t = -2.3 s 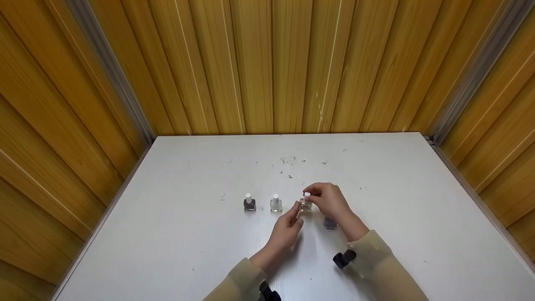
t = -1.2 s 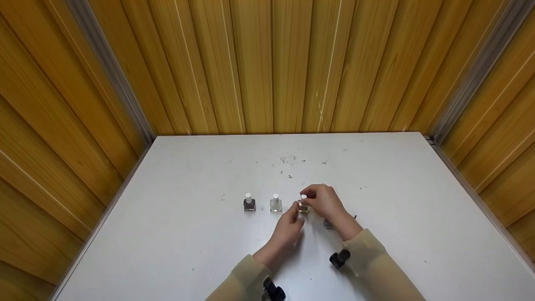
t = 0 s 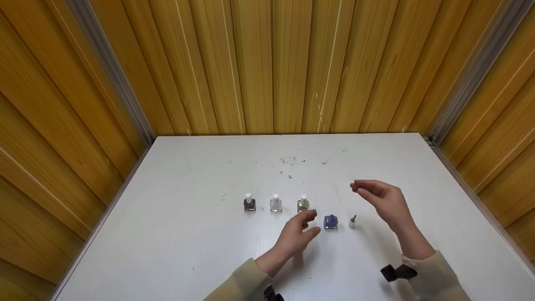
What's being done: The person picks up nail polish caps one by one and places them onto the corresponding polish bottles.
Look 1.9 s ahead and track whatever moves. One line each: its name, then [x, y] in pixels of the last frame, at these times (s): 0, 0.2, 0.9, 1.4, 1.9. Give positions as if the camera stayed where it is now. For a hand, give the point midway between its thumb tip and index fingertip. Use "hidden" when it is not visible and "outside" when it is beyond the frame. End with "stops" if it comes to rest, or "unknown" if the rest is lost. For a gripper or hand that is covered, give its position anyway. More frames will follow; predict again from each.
left hand: [323, 223] [327, 225] [333, 224] stops
right hand: [359, 189] [370, 200] [360, 224] [357, 224] [356, 224]

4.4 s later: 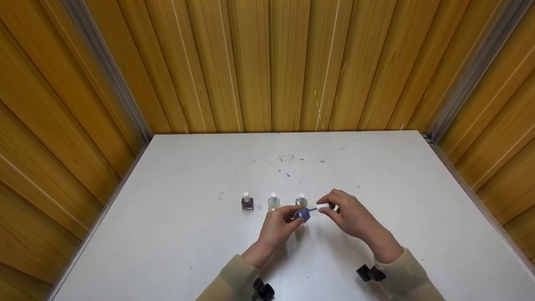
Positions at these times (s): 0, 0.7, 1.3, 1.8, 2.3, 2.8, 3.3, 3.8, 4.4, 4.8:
white nail polish cap with brush: [322, 207] [322, 208] [317, 211] [314, 215] [311, 210] stops
right hand: [323, 211] [323, 212] [320, 214] [317, 219] [317, 210] stops

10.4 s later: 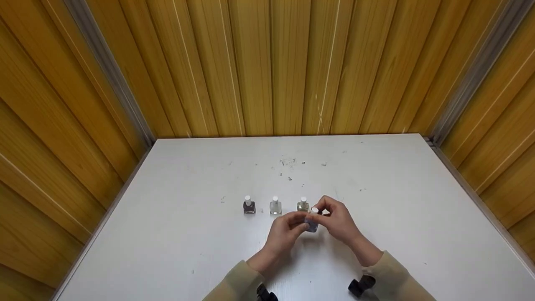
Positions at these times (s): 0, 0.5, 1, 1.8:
blue nail polish bottle: [312, 225] [311, 223] [312, 221] [327, 211]
white nail polish cap with brush: [314, 212] [312, 211] [313, 210] [329, 202]
right hand: [315, 217] [314, 214] [315, 212] [329, 204]

